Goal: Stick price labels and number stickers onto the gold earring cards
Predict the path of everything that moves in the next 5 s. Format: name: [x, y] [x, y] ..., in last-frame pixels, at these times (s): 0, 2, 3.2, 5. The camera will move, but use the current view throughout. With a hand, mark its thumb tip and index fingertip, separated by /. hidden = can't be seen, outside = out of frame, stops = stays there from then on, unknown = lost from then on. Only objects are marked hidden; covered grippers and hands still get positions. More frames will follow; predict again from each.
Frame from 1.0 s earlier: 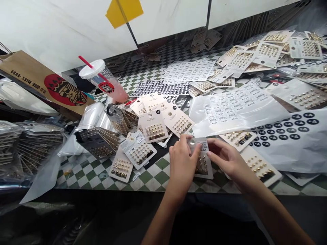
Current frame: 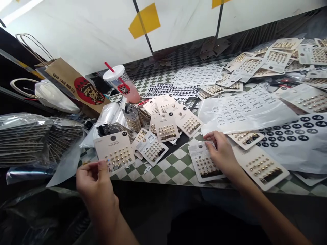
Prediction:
gold earring card: [115, 151] [132, 151] stops
gold earring card: [150, 146] hidden [207, 151] [204, 151]
gold earring card: hidden [143, 143] [131, 161] [133, 166]
stack of earring cards: [112, 130] [112, 130] [112, 130] [62, 127]
left hand: [104, 159]/[96, 163] [144, 156]/[137, 145] [124, 144]/[123, 145] [38, 111]/[21, 102]

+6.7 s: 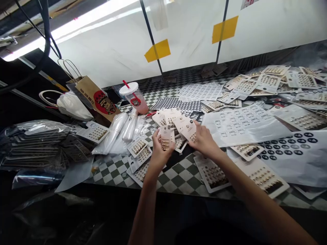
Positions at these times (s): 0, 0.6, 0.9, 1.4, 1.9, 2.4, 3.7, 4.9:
gold earring card: [166, 138] [146, 140] [144, 141] [144, 141] hidden hidden hidden hidden
gold earring card: [188, 129] [184, 129] [183, 125] [194, 121] [150, 135] [153, 141] hidden hidden
left hand: [175, 141]/[161, 129] [133, 139]/[139, 134] [136, 134]/[126, 126] [171, 119]/[168, 121] [133, 117]/[131, 117] [149, 137]/[151, 137] [144, 125]/[143, 124] [119, 126]/[118, 119]
right hand: [190, 141]/[194, 120] [159, 130]/[158, 125] [178, 130]/[190, 110] [200, 115]/[187, 116] [147, 129]/[147, 128] [168, 127]/[175, 111] [159, 131]/[157, 127] [187, 105]/[184, 112]

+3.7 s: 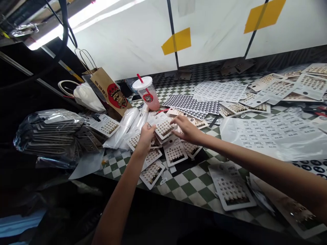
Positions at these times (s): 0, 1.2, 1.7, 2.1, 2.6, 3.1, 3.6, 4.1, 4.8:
gold earring card: [231, 185] [231, 185] [231, 185] [231, 185] [231, 185] [231, 185] [242, 181] [257, 194] [193, 151]
left hand: [155, 124]/[154, 122] [129, 123]/[129, 115] [180, 120]/[180, 109] [173, 115]/[176, 110] [153, 102]/[155, 103] [122, 126]/[121, 115] [224, 168]/[223, 169] [234, 171]/[235, 163] [186, 151]/[186, 154]
right hand: [171, 132]/[170, 128] [206, 106]/[201, 114] [189, 126]/[184, 126] [190, 123]/[184, 121] [180, 118]/[175, 119] [171, 118]/[170, 121] [281, 175]/[271, 168] [279, 193]/[266, 190] [294, 200]/[292, 177]

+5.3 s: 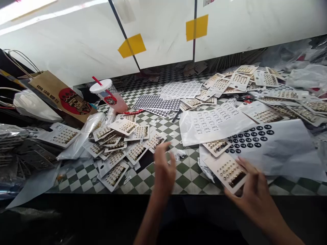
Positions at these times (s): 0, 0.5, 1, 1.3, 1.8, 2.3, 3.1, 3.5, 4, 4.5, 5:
gold earring card: [227, 171] [230, 167] [178, 168] [178, 168] [178, 168] [178, 168] [178, 168] [178, 168] [178, 168] [178, 167] [190, 166]
white price label sheet: [214, 123] [214, 123] [214, 123] [212, 122] [226, 131] [223, 128] [217, 118] stops
small white price label: hidden hidden hidden hidden hidden [211, 123] [171, 132] [182, 154] [185, 152] [183, 153] hidden
left hand: [171, 152]/[171, 143] [205, 151]/[213, 156] [167, 139]/[169, 135] [206, 131]/[207, 127] [237, 132]/[228, 127] [213, 119]/[211, 122] [175, 132]/[175, 135] [183, 161]/[184, 161] [184, 157]/[183, 161] [159, 154]/[172, 147] [184, 152]/[183, 146]
right hand: [225, 179]/[237, 156] [245, 165]/[230, 159] [240, 136]/[234, 122] [224, 123]/[219, 129] [234, 128]/[230, 133] [234, 128]/[230, 136] [228, 135]/[218, 126] [202, 160]/[191, 155] [198, 161]/[186, 156] [188, 163]/[179, 153] [210, 156]/[201, 149]

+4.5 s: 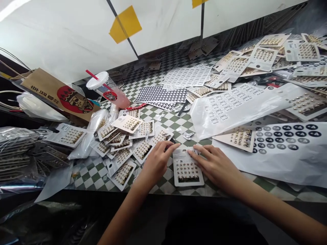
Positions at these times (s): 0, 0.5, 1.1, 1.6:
gold earring card: [188, 167] [204, 172] [203, 172] [123, 123]
left hand: [166, 153]/[181, 145] [195, 153]/[194, 146] [201, 162]/[194, 156] [116, 127]/[103, 117]
right hand: [199, 162]/[188, 151] [227, 158]/[215, 149] [225, 167]/[220, 152] [241, 140]/[233, 132]

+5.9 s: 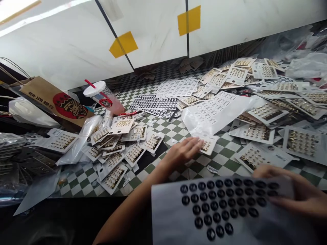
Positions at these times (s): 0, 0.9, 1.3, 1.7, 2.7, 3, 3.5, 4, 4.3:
gold earring card: [205, 144] [177, 146] [172, 133] stops
white price label sheet: [217, 113] [217, 113] [215, 115] [236, 110] [221, 112] stops
sheet of round black number stickers: [227, 211] [195, 168] stops
small white price label: hidden hidden hidden [210, 121] [194, 144] [182, 143] [163, 132] [174, 127] [175, 127]
left hand: [192, 147]/[203, 142] [175, 158]/[180, 148] [186, 142]/[185, 131] [217, 123]/[213, 121] [194, 157]/[197, 154] [178, 144]/[179, 146] [161, 131]/[158, 126] [171, 125]/[168, 122] [173, 124]/[169, 122]
right hand: [261, 200]/[255, 189] [222, 138]/[222, 124] [219, 127]/[214, 121] [229, 118]/[218, 121] [198, 144]/[198, 151] [188, 148]/[186, 145] [184, 158]/[180, 139] [175, 132]/[172, 129] [174, 133]/[170, 128]

